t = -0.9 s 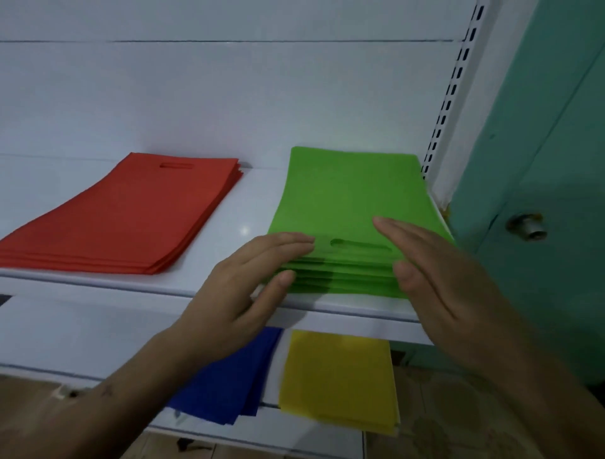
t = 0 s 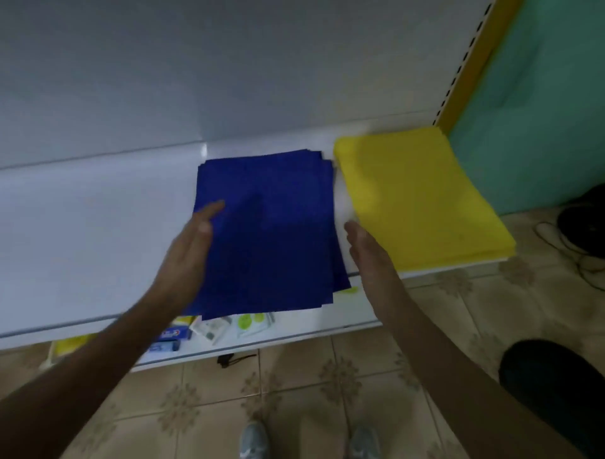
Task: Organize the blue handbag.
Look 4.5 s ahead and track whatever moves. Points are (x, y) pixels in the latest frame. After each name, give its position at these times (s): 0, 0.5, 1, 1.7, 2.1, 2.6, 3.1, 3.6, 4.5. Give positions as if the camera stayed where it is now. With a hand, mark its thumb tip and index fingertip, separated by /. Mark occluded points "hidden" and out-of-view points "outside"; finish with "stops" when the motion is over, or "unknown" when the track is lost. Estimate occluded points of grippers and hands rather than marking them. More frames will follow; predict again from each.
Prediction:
stack of blue bags: (267, 232) (256, 234) (253, 231) (246, 219) (247, 219) (246, 216) (244, 211) (239, 216) (247, 224)
left hand: (205, 218)/(222, 203) (169, 189)/(181, 191) (185, 188)/(204, 195) (209, 285)/(190, 233) (200, 300)/(206, 262) (205, 283)/(210, 258) (219, 276)/(218, 251) (174, 242)/(175, 222) (259, 158)/(252, 152)
right hand: (355, 231)/(339, 221) (313, 163)/(302, 174) (297, 168)/(303, 171) (280, 287)/(296, 234) (307, 268)/(305, 246) (305, 271)/(306, 249) (279, 276)/(285, 246) (300, 231)/(307, 212) (254, 300)/(253, 269)

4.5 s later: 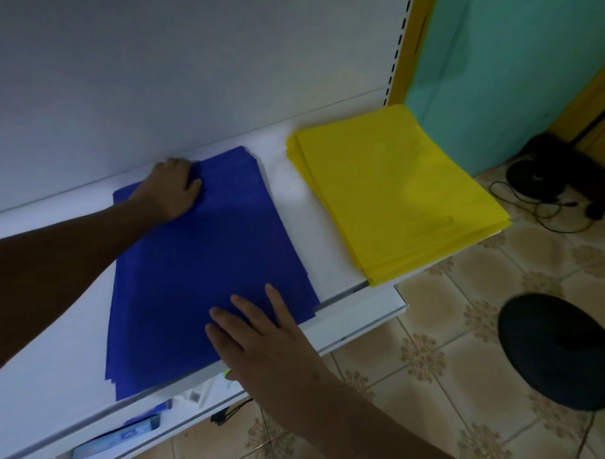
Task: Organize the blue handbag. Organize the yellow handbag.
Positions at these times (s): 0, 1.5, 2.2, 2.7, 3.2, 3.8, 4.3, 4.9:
stack of blue bags: (200, 265) (200, 275) (200, 271) (200, 274) (219, 256) stops
left hand: (199, 178)/(189, 173) (212, 170)/(213, 168) (202, 158)/(193, 177) (255, 163)/(254, 144) (324, 231)/(314, 221) (354, 236)/(330, 224) (329, 195)/(315, 183) (348, 202)/(325, 192)
right hand: (231, 364)/(221, 324) (215, 373)/(215, 309) (216, 378)/(219, 317) unknown

